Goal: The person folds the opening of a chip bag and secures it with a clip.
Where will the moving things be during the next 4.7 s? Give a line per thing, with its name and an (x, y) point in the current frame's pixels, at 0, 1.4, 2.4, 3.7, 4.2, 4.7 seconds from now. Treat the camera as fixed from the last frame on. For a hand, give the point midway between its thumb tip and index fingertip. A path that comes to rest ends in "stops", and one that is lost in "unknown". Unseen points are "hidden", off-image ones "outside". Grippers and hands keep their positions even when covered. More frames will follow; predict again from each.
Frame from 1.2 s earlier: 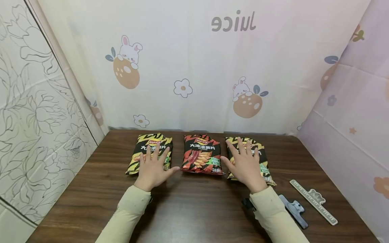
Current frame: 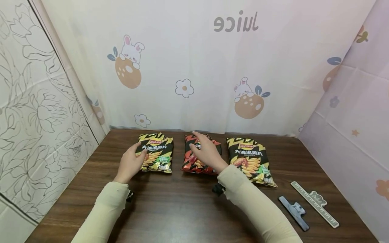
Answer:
left hand: (148, 146) (142, 148) (141, 149) (140, 150) stops
right hand: (196, 138) (171, 147) (174, 147) (176, 147) (175, 149) (176, 151)

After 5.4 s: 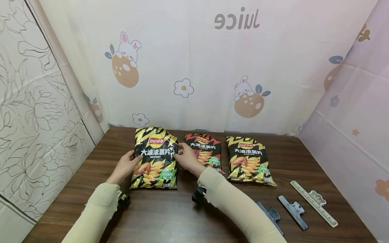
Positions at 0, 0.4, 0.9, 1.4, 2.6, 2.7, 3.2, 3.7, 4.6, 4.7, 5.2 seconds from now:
yellow and black chip bag: (155, 158) (157, 160) (161, 162) (168, 165) (183, 169) (185, 169) (188, 169) (192, 168) stops
left hand: (145, 155) (148, 158) (153, 159) (159, 162) (175, 166) (175, 167) (178, 165) (180, 160) (184, 163) stops
right hand: (182, 150) (184, 152) (189, 154) (195, 157) (212, 161) (213, 161) (218, 161) (221, 161) (225, 160) (226, 159) (225, 154)

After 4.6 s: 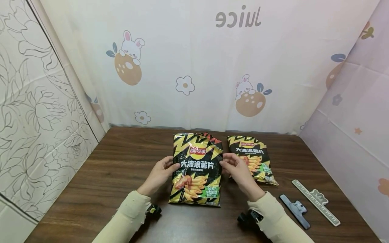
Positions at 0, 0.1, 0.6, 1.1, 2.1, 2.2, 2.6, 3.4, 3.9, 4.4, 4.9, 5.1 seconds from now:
left hand: (185, 162) (186, 163) (186, 163) (186, 164) (181, 154) (180, 151) (178, 141) (199, 132) (209, 126) (214, 133) (212, 140) (211, 140)

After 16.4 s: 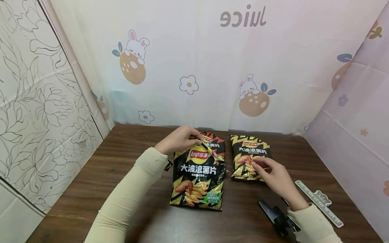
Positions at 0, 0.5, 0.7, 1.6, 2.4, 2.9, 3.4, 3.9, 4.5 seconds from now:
right hand: (260, 163) (283, 176) (286, 181) (282, 198) (281, 205) (282, 210) (283, 209) (283, 208) (281, 205)

